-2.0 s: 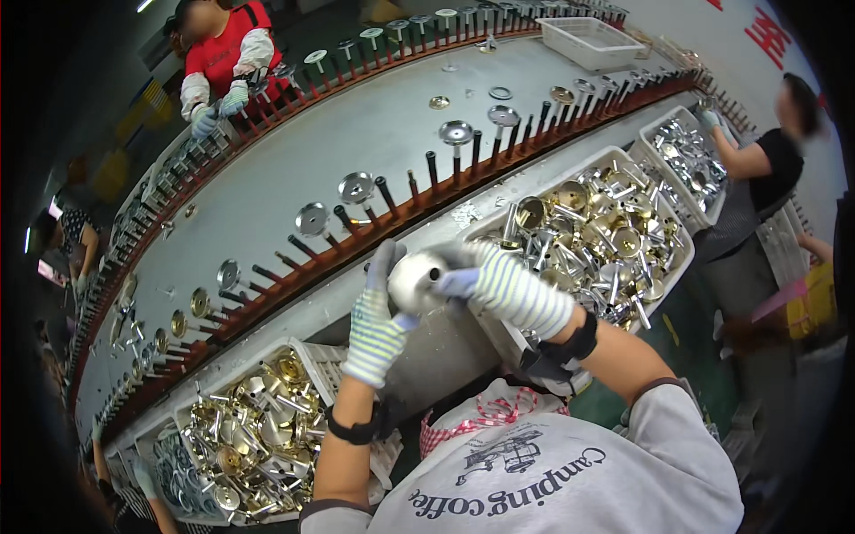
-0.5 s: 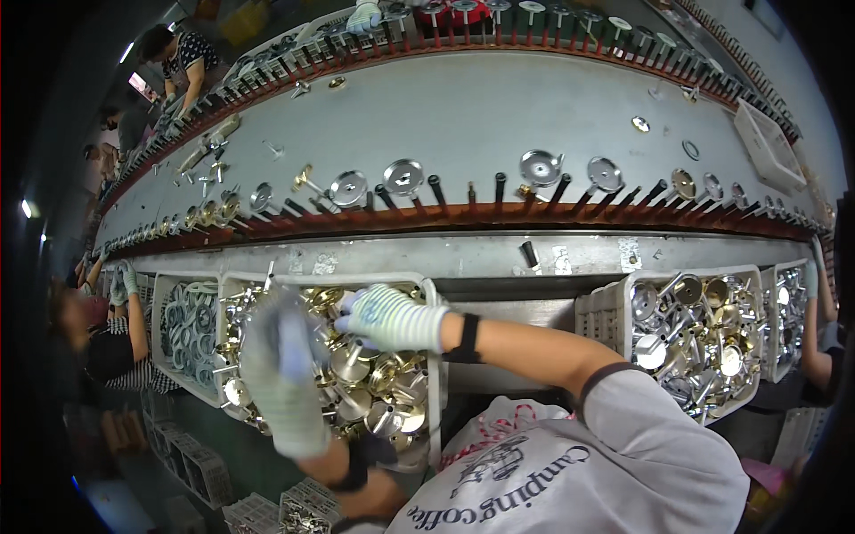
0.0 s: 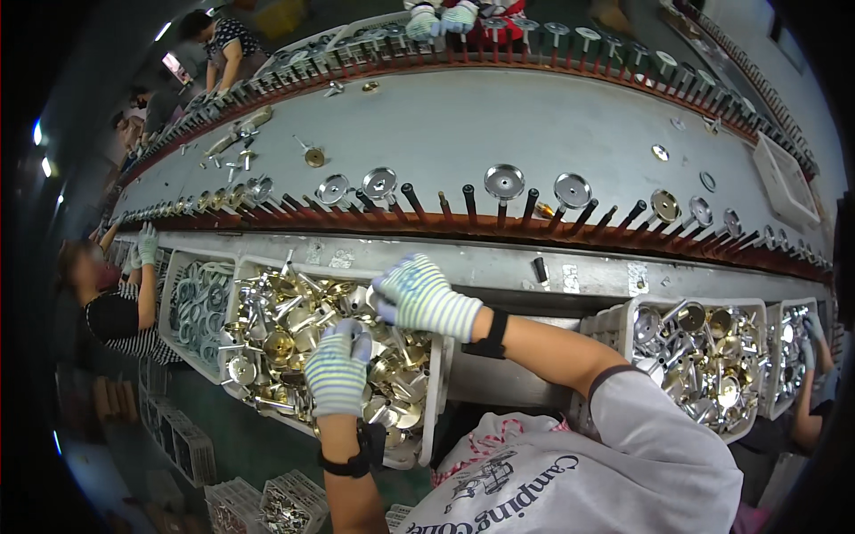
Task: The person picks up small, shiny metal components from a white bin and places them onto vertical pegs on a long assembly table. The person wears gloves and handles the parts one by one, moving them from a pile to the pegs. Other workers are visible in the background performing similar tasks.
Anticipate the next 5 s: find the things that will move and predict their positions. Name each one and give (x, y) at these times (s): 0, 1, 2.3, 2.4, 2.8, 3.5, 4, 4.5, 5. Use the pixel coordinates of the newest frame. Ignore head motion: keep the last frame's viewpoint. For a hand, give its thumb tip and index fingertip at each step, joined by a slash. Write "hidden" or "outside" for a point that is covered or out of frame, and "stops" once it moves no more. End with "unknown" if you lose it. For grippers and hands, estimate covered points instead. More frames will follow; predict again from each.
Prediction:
gold stemmed disc: (216, 226) (176, 209) (150, 207) (150, 207) (150, 207) (150, 207) (150, 207) hidden hidden
gold stemmed disc: hidden (329, 164) (210, 194) (210, 194) (210, 194) (210, 194) (210, 194) (210, 194) hidden
gold stemmed disc: hidden hidden (205, 254) (246, 208) (310, 153) (197, 195) (197, 195) (197, 195) hidden
gold stemmed disc: hidden hidden hidden hidden hidden (245, 272) (435, 146) (393, 152) (320, 164)
gold stemmed disc: hidden hidden hidden hidden hidden (167, 255) (179, 310) (186, 374) (172, 192)
left hand: (362, 338)/(350, 328) (222, 200)/(224, 190) (229, 278)/(231, 263) (235, 283)/(234, 267) (247, 286)/(245, 265) (165, 278)/(174, 254) (186, 323)/(199, 308) (198, 390)/(205, 374) (179, 304)/(223, 264)
right hand: (383, 305)/(387, 291) (374, 166)/(383, 160) (299, 237)/(293, 228) (315, 203)/(315, 191) (348, 165)/(356, 157) (294, 286)/(293, 279) (432, 162)/(436, 153) (399, 184)/(405, 175) (404, 319)/(412, 297)

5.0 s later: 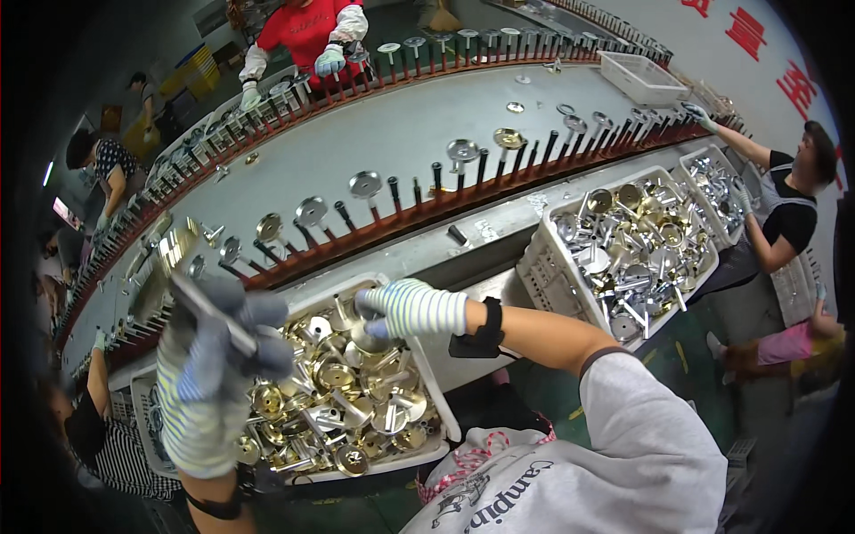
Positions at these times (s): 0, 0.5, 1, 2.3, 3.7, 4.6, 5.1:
gold stemmed disc: (180, 247) (348, 189) (310, 209) (317, 199) hidden hidden hidden
gold stemmed disc: (370, 334) (557, 130) (467, 139) (415, 164) (415, 164) hidden hidden
gold stemmed disc: hidden hidden hidden (552, 132) (549, 113) stops
gold stemmed disc: hidden hidden hidden hidden (509, 120) (449, 145) (686, 103)
gold stemmed disc: hidden hidden hidden hidden hidden (755, 139) (658, 147)
left hand: (213, 312)/(234, 286) (362, 193)/(351, 191) (326, 214)/(321, 218) (505, 162)/(495, 150) (515, 143)/(505, 137) (460, 158)/(447, 160) (645, 154)/(633, 152)
right hand: (376, 328)/(373, 310) (527, 149)/(524, 138) (459, 159)/(459, 154) (609, 204)/(610, 200) (609, 241)/(607, 232) (717, 170)/(702, 166) (685, 201)/(679, 187)

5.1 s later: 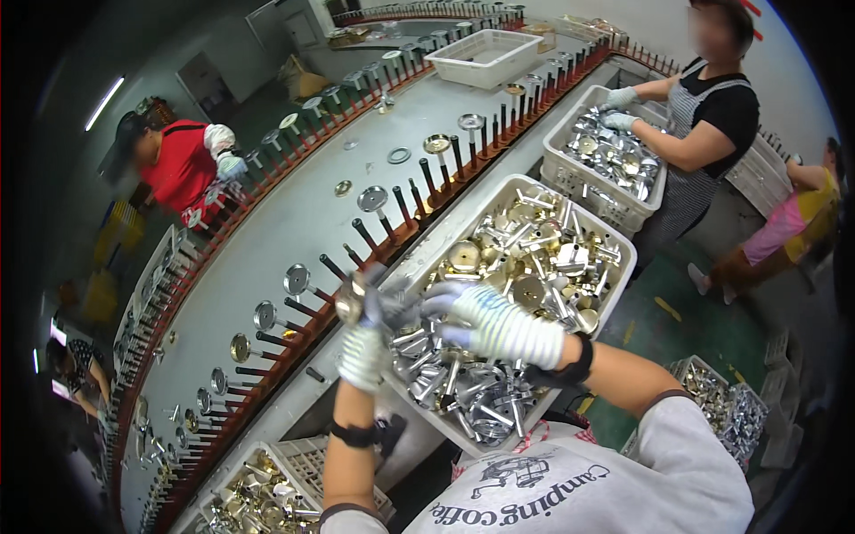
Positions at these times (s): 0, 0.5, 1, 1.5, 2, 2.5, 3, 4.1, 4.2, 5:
gold stemmed disc: (351, 300) (315, 264) (256, 320) (256, 320) (256, 320) (256, 320) hidden hidden hidden hidden
gold stemmed disc: (529, 291) (545, 277) (456, 286) (315, 258) (334, 220) stops
gold stemmed disc: hidden hidden hidden (489, 235) (445, 172) (394, 171) (232, 352) stops
gold stemmed disc: hidden hidden hidden hidden hidden hidden (587, 59) (603, 187) (573, 237) (412, 327)
left hand: (371, 286)/(376, 269) (329, 268)/(318, 269) (452, 299)/(452, 269) (335, 260)/(326, 265) (448, 214)/(455, 223) (392, 192)/(388, 195) (393, 233)/(384, 232) (445, 360)/(415, 360) (441, 355)/(412, 345) (469, 316)/(472, 311)
right hand: (451, 329)/(439, 306) (543, 260)/(532, 251) (464, 253)/(453, 241) (500, 261)/(497, 244) (469, 211)/(463, 174) (528, 231)/(518, 230) (561, 184)/(548, 175) (531, 275)/(528, 245) (514, 296)/(509, 268) (501, 301)/(504, 279)

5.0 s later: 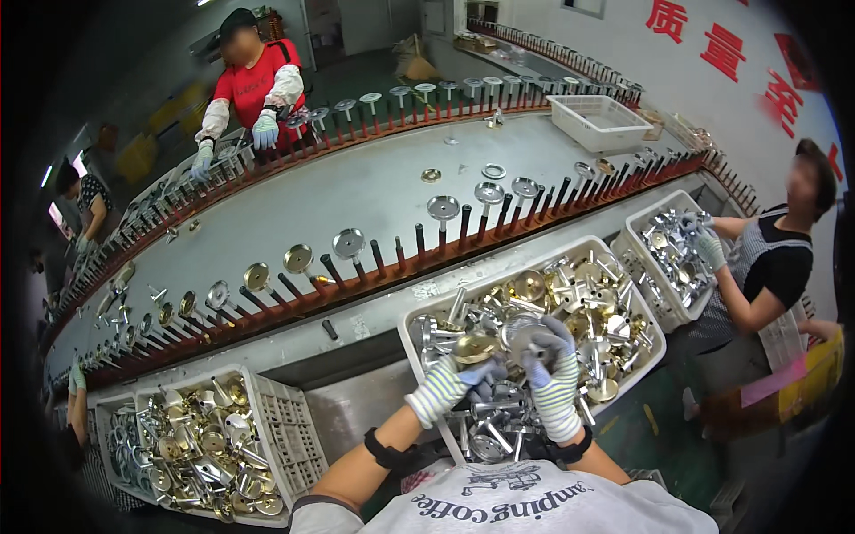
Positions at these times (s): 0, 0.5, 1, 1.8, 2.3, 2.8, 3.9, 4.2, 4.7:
gold stemmed disc: (474, 348) (349, 243) (262, 284) (262, 284) (262, 284) (262, 284) hidden hidden hidden
silver stemmed disc: (528, 340) (580, 293) (617, 277) (522, 373) (440, 348) (356, 229) (304, 260) stops
gold stemmed disc: hidden hidden hidden hidden (476, 330) (373, 318) (386, 223) (369, 233) (254, 276)
left hand: (487, 357)/(490, 354) (350, 253)/(343, 248) (462, 343)/(458, 316) (490, 392)/(499, 374) (467, 388)/(475, 374) (370, 236)/(369, 232) (410, 230)/(403, 224) (391, 237)/(383, 238) (419, 323)/(431, 302)
right hand: (526, 358)/(538, 339) (539, 348)/(547, 331) (550, 351)/(558, 335) (517, 393)/(520, 376) (480, 386)/(484, 356) (484, 383)/(487, 357) (473, 358)/(482, 330) (498, 361)/(507, 339) (498, 356)/(496, 337)

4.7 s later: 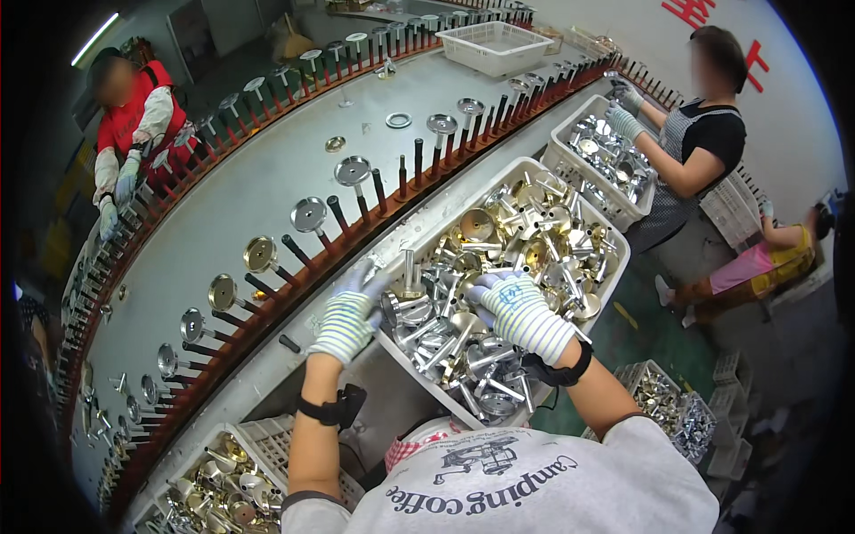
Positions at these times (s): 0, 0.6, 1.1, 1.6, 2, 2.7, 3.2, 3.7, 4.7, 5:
silver stemmed disc: hidden (385, 213) (311, 196) (200, 304) (200, 304) (200, 304) (200, 304) (200, 304) hidden hidden
gold stemmed disc: hidden (497, 303) (501, 272) (511, 267) (500, 281) (511, 262) (413, 283) (388, 293) (286, 209) (267, 228)
gold stemmed disc: hidden hidden (392, 271) (392, 271) (398, 261) (320, 199) (182, 330) stops
gold stemmed disc: hidden hidden hidden hidden hidden hidden hidden hidden (534, 234) (517, 224)
left hand: (381, 310)/(385, 281) (361, 238)/(362, 220) (320, 211)/(317, 208) (310, 261)/(297, 244) (376, 264)/(380, 246) (339, 226)/(327, 224) (419, 301)/(440, 288) (408, 300)/(414, 294) (308, 222)/(302, 227) (283, 236)/(287, 241)
right hand: (485, 311)/(474, 292) (510, 304)/(495, 284) (527, 291)/(519, 270) (539, 285)/(527, 271) (532, 298)/(516, 286) (532, 304)/(519, 287) (473, 332)/(468, 293) (486, 346)/(471, 313) (549, 262)/(540, 248) (535, 267)/(515, 249)

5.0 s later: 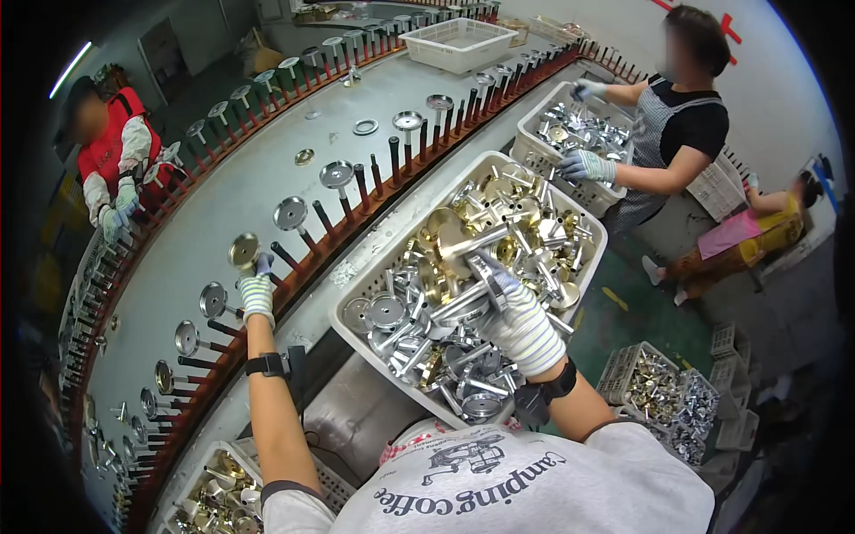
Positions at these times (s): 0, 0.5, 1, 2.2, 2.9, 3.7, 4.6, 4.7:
gold stemmed disc: (452, 243) (434, 275) (355, 188) (308, 198) (308, 198) (308, 198) hidden hidden
silver stemmed disc: (488, 283) (455, 322) (503, 286) (509, 268) (525, 236) (502, 198) (538, 196) (535, 190)
gold stemmed disc: hidden hidden hidden (484, 235) (364, 162) (348, 183) stops
silver stemmed disc: hidden hidden hidden hidden (523, 259) (528, 215) (601, 203) (599, 201)
left hand: (261, 255)/(266, 259) (436, 336)/(437, 302) (354, 228)/(354, 219) (469, 263)/(457, 227) (373, 178)/(367, 174) (496, 226)/(506, 207) (552, 200)/(543, 202) (548, 193)/(539, 196)
right hand: (497, 272)/(477, 254) (454, 311)/(445, 297) (510, 272)/(503, 266) (514, 233)/(492, 239) (510, 257)/(501, 235) (530, 199)/(519, 198) (603, 192)/(597, 197) (601, 192)/(595, 197)

